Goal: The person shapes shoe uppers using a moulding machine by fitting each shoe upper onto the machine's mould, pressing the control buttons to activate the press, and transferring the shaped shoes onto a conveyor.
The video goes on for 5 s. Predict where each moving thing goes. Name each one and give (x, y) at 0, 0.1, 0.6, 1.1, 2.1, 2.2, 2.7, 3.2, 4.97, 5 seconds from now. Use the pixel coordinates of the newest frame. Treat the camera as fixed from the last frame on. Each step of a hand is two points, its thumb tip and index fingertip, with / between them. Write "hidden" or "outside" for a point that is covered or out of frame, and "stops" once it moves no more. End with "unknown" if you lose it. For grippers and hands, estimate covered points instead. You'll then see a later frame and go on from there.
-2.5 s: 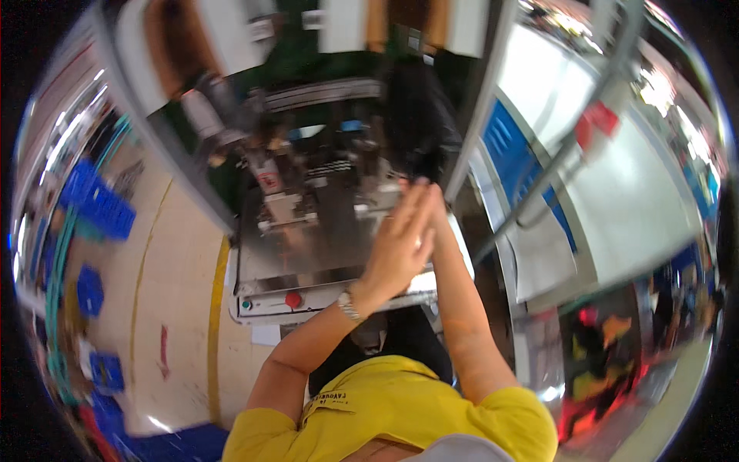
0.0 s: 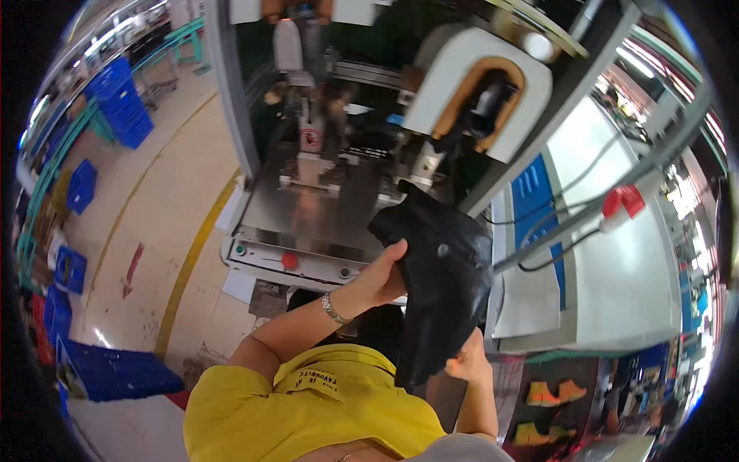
black leather shoe upper: (439, 275) (411, 263) (298, 210) (291, 66) (292, 72) (284, 70) (297, 53) (293, 53) (294, 59) (294, 59)
left hand: (404, 242)/(438, 239) (383, 247)/(403, 228) (305, 211)/(323, 185) (278, 49)/(285, 47) (288, 110)/(279, 101) (278, 106)/(265, 88) (293, 122)/(296, 87) (299, 124)/(304, 90) (233, 246)/(225, 239) (233, 245)/(226, 238)
right hand: (436, 350)/(439, 333) (445, 309)/(440, 297) (379, 197)/(370, 186) (344, 56)/(342, 52) (340, 119)/(331, 120) (334, 123)/(325, 122) (334, 108)/(327, 114) (334, 111)/(324, 112) (466, 285)/(469, 286) (466, 285)/(469, 286)

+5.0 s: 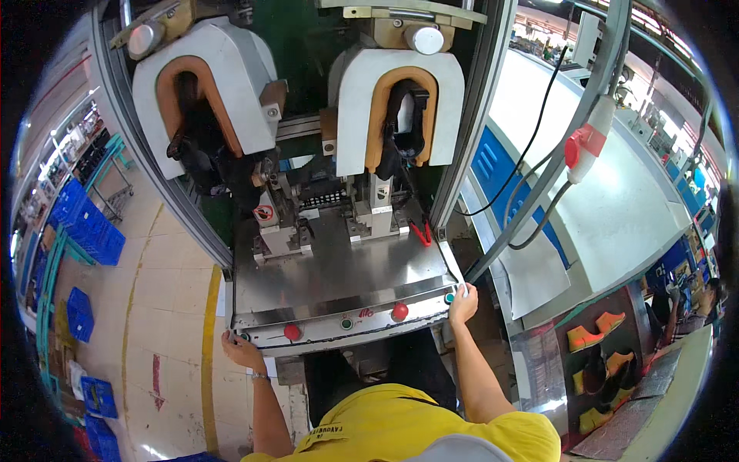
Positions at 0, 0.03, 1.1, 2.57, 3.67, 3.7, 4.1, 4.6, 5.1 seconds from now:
black leather shoe upper: (403, 125) (403, 125) (403, 125) (409, 153) (520, 391) (523, 388) (619, 320) hidden hidden
left hand: (235, 336)/(225, 333) (235, 336)/(226, 332) (236, 339)/(235, 336) (235, 336)/(231, 332) (487, 369)/(492, 376) (482, 369)/(487, 375) (420, 341)/(424, 340) (411, 337)/(417, 334) (305, 323)/(304, 315)
right hand: (463, 286)/(467, 285) (463, 286)/(467, 285) (465, 291)/(469, 288) (468, 170)/(471, 140) (549, 392)/(546, 379) (558, 386)/(555, 374) (618, 336)/(636, 329) (502, 359)/(502, 356) (472, 284)/(471, 284)

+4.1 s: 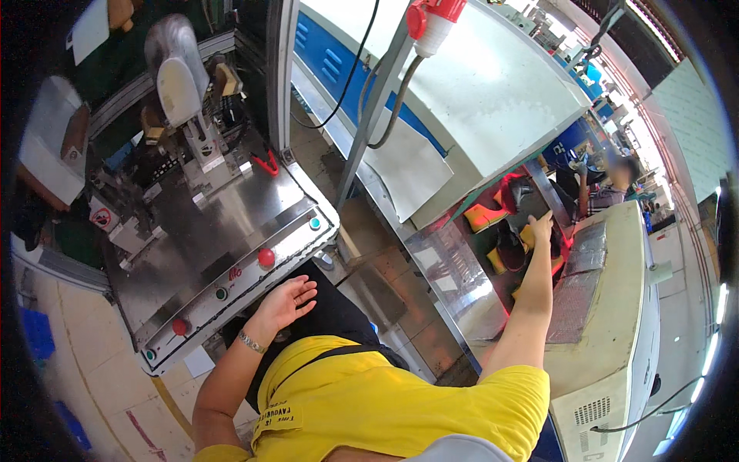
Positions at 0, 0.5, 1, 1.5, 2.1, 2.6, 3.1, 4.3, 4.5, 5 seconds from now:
black leather shoe upper: (35, 217) (35, 217) (35, 217) (35, 217) (35, 217) (35, 217) (35, 217) (27, 201) hidden (143, 252)
left hand: (301, 282)/(307, 279) (283, 286)/(290, 279) (181, 315)/(176, 306) (94, 357)/(91, 343) outside outside/(144, 456) unknown
right hand: (528, 217)/(547, 208) (404, 268)/(404, 264) (343, 198)/(343, 199) (343, 194)/(345, 194) (342, 193)/(345, 193) (343, 193)/(344, 195) (347, 197)/(348, 197) (340, 196)/(341, 198) (337, 195)/(338, 196) (242, 298)/(215, 234)

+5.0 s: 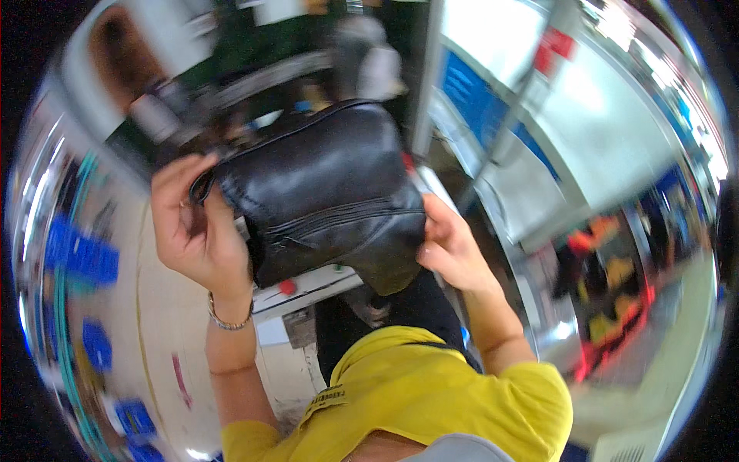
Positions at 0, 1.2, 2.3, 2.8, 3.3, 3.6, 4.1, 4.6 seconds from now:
black leather shoe upper: hidden (573, 279) (441, 215) (271, 262) (165, 139) (184, 117) (188, 116) (174, 121)
left hand: (211, 176)/(204, 159) (394, 273)/(400, 254) (437, 241)/(430, 217) (258, 224)/(265, 226) (157, 116)/(160, 113) (164, 99)/(168, 95) (164, 160)/(144, 148) (196, 168)/(185, 136)
right hand: (418, 250)/(398, 199) (575, 290)/(580, 298) (483, 220)/(470, 206) (338, 201)/(335, 197) (211, 90)/(209, 86) (216, 71)/(217, 67) (247, 132)/(248, 134) (242, 138)/(236, 141)

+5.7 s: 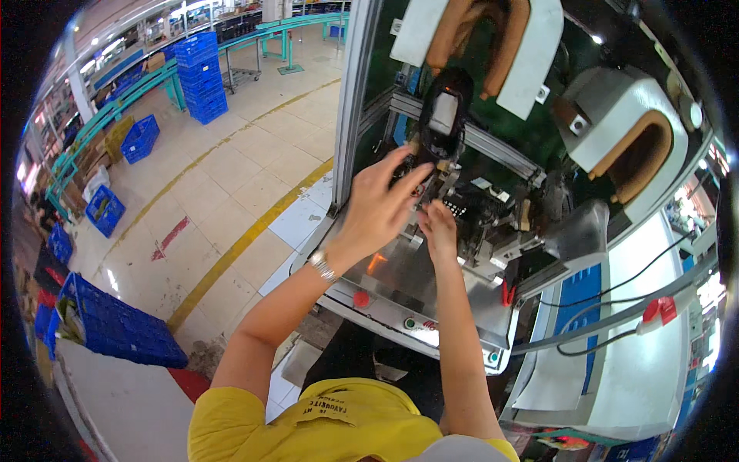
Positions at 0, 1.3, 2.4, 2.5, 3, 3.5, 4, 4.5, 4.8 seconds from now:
black leather shoe upper: hidden hidden outside outside outside (576, 461) (565, 375) (544, 341) (570, 266)
left hand: (403, 199)/(418, 168) (297, 272)/(292, 260) (286, 254)/(283, 246) (288, 251)/(282, 246) (291, 253)/(301, 257) (416, 372)/(418, 372) (502, 321)/(516, 338) (537, 305)/(542, 302) (570, 229)/(572, 221)
right hand: (434, 209)/(431, 205) (511, 353)/(504, 359) (500, 352)/(492, 354) (507, 380)/(503, 380) outside outside (518, 447)/(516, 443) (552, 324)/(543, 306) (597, 259)/(596, 256)

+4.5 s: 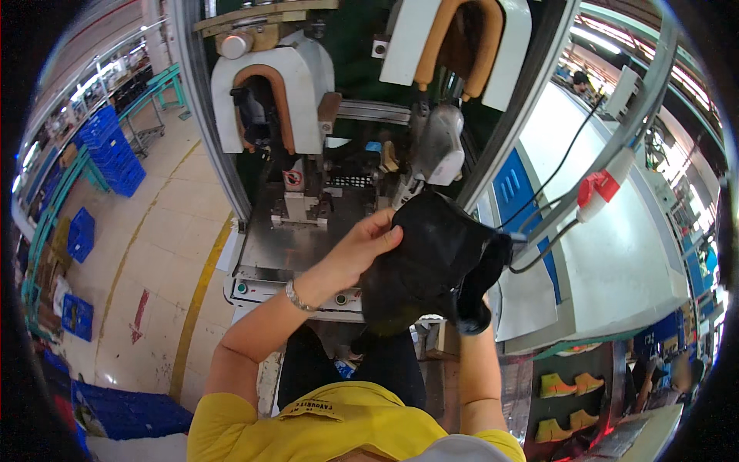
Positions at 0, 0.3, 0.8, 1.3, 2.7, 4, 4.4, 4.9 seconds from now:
black leather shoe upper: (433, 263) (445, 182) (434, 158) (438, 158) (440, 156) (430, 128) stops
left hand: (402, 230)/(414, 226) (418, 147)/(420, 139) (408, 132)/(405, 127) (435, 240)/(450, 212) (449, 247)/(456, 206) (381, 360)/(389, 349) (394, 380)/(403, 373) (395, 356)/(402, 350)
right hand: (457, 245)/(444, 232) (478, 164)/(477, 161) (466, 155)/(463, 148) (434, 206)/(418, 206) (442, 217)/(437, 212) (460, 291)/(458, 292) (458, 294)/(455, 297) (456, 297)/(454, 299)

